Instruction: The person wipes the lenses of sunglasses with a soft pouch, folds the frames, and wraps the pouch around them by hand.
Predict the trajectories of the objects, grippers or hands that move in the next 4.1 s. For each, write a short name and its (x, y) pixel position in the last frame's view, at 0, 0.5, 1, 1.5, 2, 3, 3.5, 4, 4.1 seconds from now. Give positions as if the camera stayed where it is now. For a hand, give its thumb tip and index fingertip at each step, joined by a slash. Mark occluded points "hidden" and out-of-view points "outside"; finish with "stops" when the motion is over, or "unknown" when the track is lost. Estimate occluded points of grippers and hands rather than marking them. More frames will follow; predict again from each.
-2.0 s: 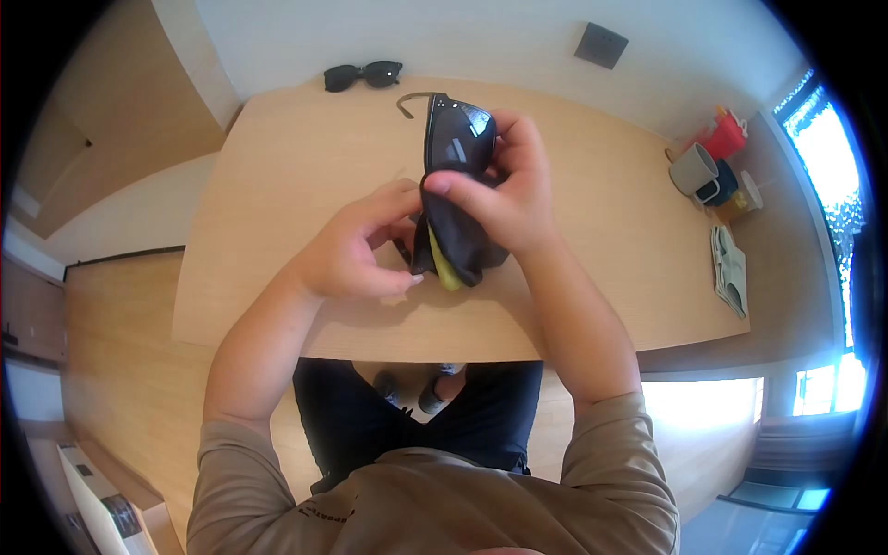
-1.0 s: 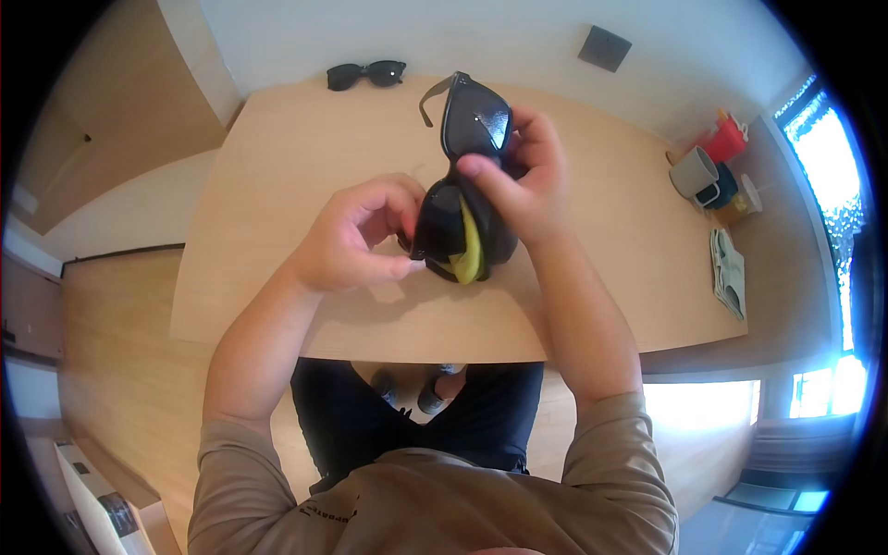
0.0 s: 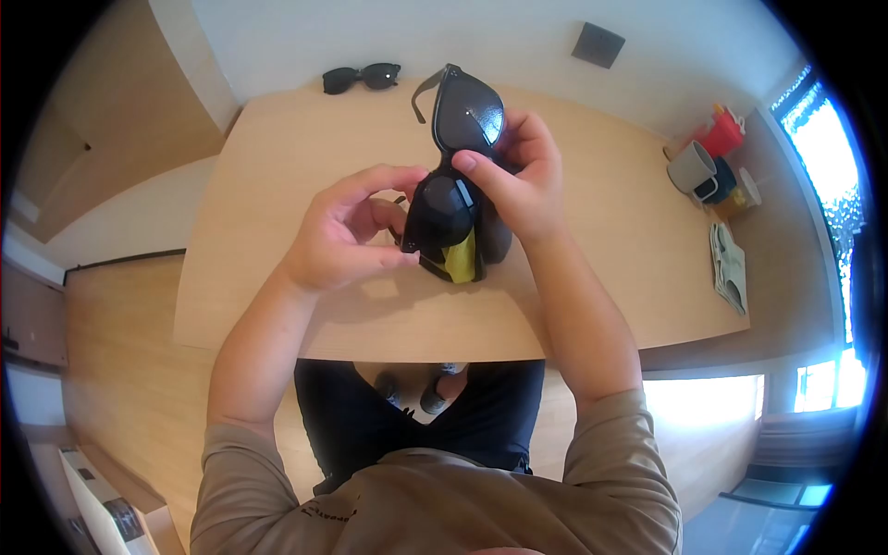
black square-lens sunglasses: (450, 162) (461, 190) (464, 194) (459, 219) (471, 203) (451, 185) (453, 173) (408, 225) (410, 225)
black soft pouch with yellow inside: (476, 241) (486, 209) (488, 210) (485, 212) (488, 215) (468, 221) (469, 218) (453, 243) (457, 242)
left hand: (410, 259)/(426, 177) (415, 270)/(444, 203) (419, 271)/(450, 207) (415, 277)/(450, 220) (416, 261)/(456, 222) (399, 223)/(440, 207) (224, 182)/(254, 144) (372, 166)/(431, 188) (387, 175)/(438, 194)
right hand: (454, 156)/(483, 126) (479, 121)/(490, 151) (476, 119)/(498, 158) (482, 118)/(502, 165) (520, 107)/(506, 151) (487, 120)/(501, 127) (497, 119)/(507, 118) (446, 155)/(442, 146) (442, 156)/(441, 146)

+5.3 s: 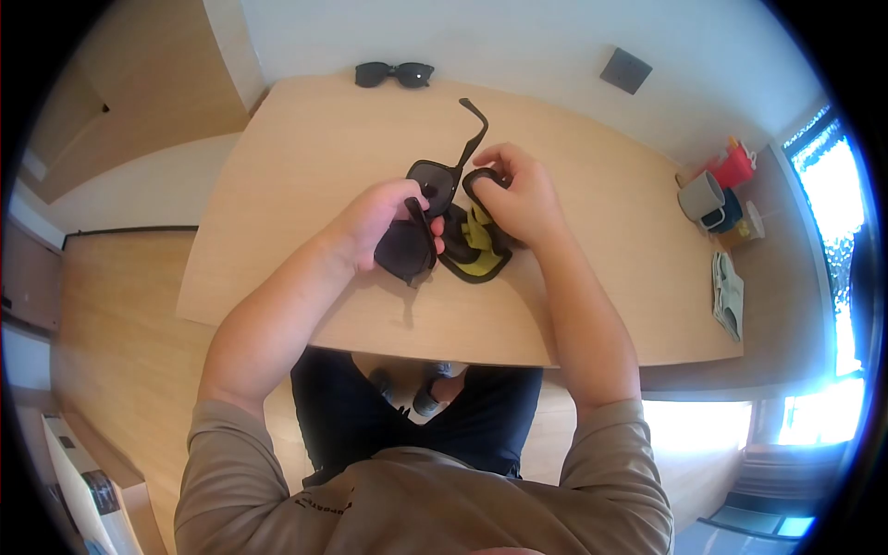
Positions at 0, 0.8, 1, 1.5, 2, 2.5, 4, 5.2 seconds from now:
black square-lens sunglasses: (423, 218) (413, 203) (417, 212) (424, 218) (421, 215) (424, 218) (421, 229) (416, 227)
black soft pouch with yellow inside: (476, 236) (481, 216) (475, 221) (473, 222) (470, 222) (474, 226) (487, 218) (488, 216)
left hand: (422, 197)/(436, 213) (408, 189)/(429, 203) (414, 196)/(437, 208) (416, 202)/(438, 210) (410, 199)/(435, 210) (418, 201)/(437, 215) (423, 221)/(427, 222) (421, 218)/(424, 201)
right hand: (478, 179)/(481, 168) (476, 163)/(486, 151) (458, 167)/(471, 153) (461, 165)/(486, 171) (458, 169)/(471, 162) (457, 174)/(471, 172) (505, 155)/(518, 152) (514, 149)/(533, 149)

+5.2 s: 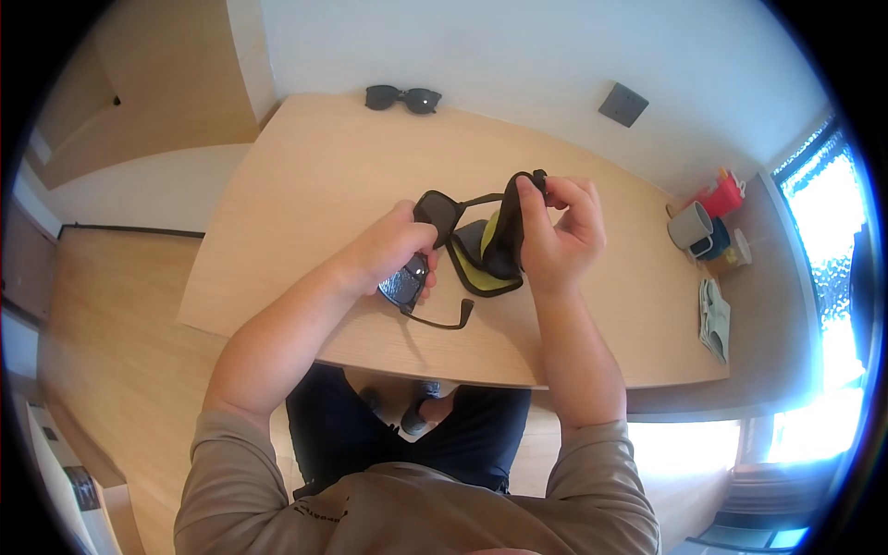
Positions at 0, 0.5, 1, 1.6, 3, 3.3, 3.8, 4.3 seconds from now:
black soft pouch with yellow inside: (494, 244) (488, 241) (481, 244) (475, 250) (470, 259) stops
left hand: (428, 242)/(431, 226) (432, 237)/(429, 228) (431, 243)/(438, 227) (425, 238)/(441, 214) (426, 238)/(439, 212) (427, 238)/(441, 211) (424, 186)/(452, 223) (422, 180)/(462, 227)
right hand: (521, 184)/(538, 185) (504, 183)/(517, 190) (483, 192)/(501, 202) (460, 198)/(474, 201) (447, 215)/(468, 232) (445, 221)/(471, 236) (449, 207)/(475, 228) (452, 210)/(471, 221)

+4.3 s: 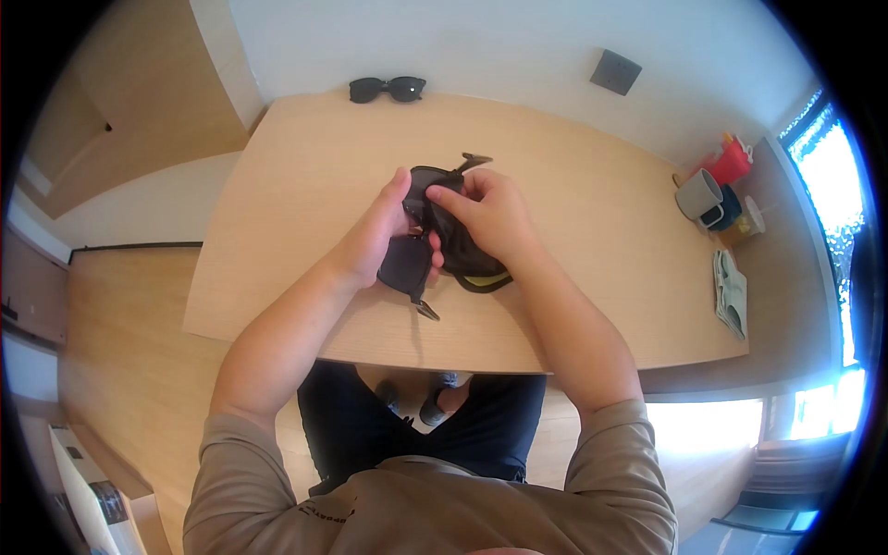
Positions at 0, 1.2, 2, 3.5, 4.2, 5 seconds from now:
black square-lens sunglasses: (418, 230) (428, 196) (428, 197) (424, 204) (422, 196) (417, 195)
black soft pouch with yellow inside: (462, 247) (469, 235) (455, 230) (446, 224) (453, 235) (447, 226)
left hand: (397, 166)/(448, 211) (369, 153)/(434, 220) (384, 160)/(438, 218) (386, 163)/(443, 212) (372, 159)/(434, 212) (369, 155)/(429, 203)
right hand: (436, 195)/(459, 205) (460, 164)/(464, 179) (457, 180)/(455, 143) (434, 196)/(443, 178) (444, 190)/(451, 186) (440, 192)/(428, 156)

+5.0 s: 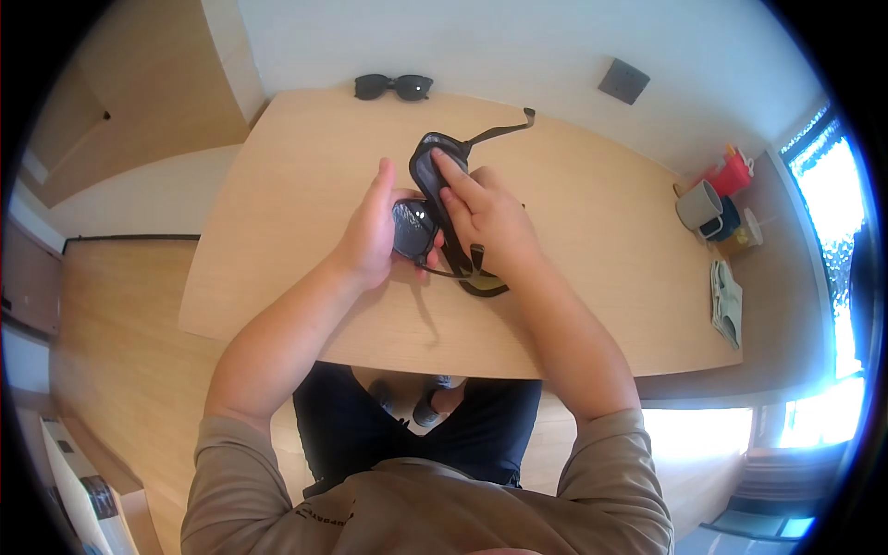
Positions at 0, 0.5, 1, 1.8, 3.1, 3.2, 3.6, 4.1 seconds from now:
black square-lens sunglasses: (427, 198) (432, 198) (430, 198) (433, 200) (426, 184) stops
right hand: (451, 195)/(440, 159) (466, 199)/(439, 161) (469, 202)/(435, 167) (467, 202)/(437, 166) (457, 206)/(431, 174) (464, 202)/(438, 169) (448, 215)/(416, 182) (462, 209)/(430, 184)

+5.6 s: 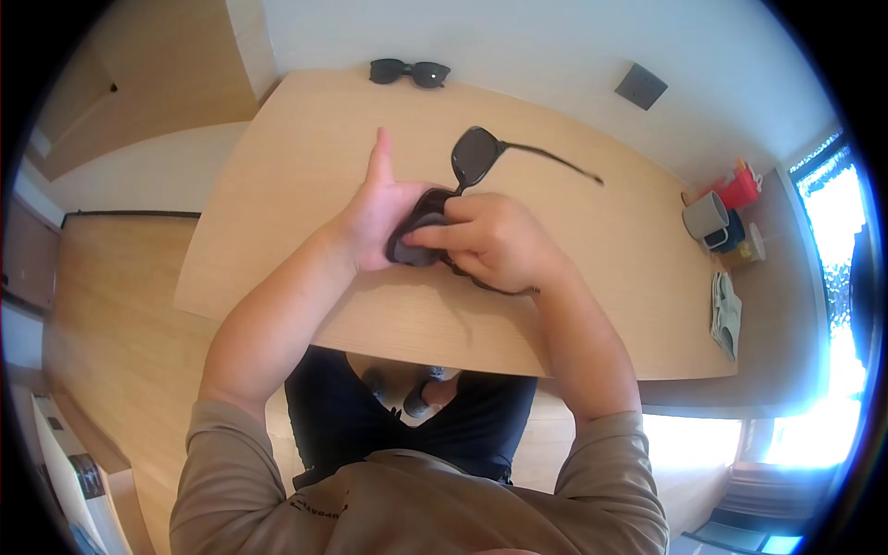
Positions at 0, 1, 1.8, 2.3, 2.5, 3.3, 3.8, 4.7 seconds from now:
black square-lens sunglasses: (458, 190) (458, 175) (420, 152) (429, 166) (427, 165) (436, 171) (429, 165) (410, 144)
black soft pouch with yellow inside: (426, 225) (457, 223) (443, 220) (448, 236) (447, 227) (437, 231) (454, 239) (444, 227)
left hand: (371, 129)/(468, 200) (369, 135)/(447, 185) (323, 126)/(414, 152) (334, 128)/(421, 165) (350, 124)/(432, 175) (355, 125)/(451, 185) (350, 124)/(442, 178) (343, 126)/(428, 143)
right hand: (458, 246)/(419, 236) (472, 211)/(440, 187) (466, 216)/(422, 181) (461, 232)/(413, 211) (458, 224)/(419, 193) (462, 230)/(419, 212) (474, 216)/(424, 196) (452, 215)/(439, 158)

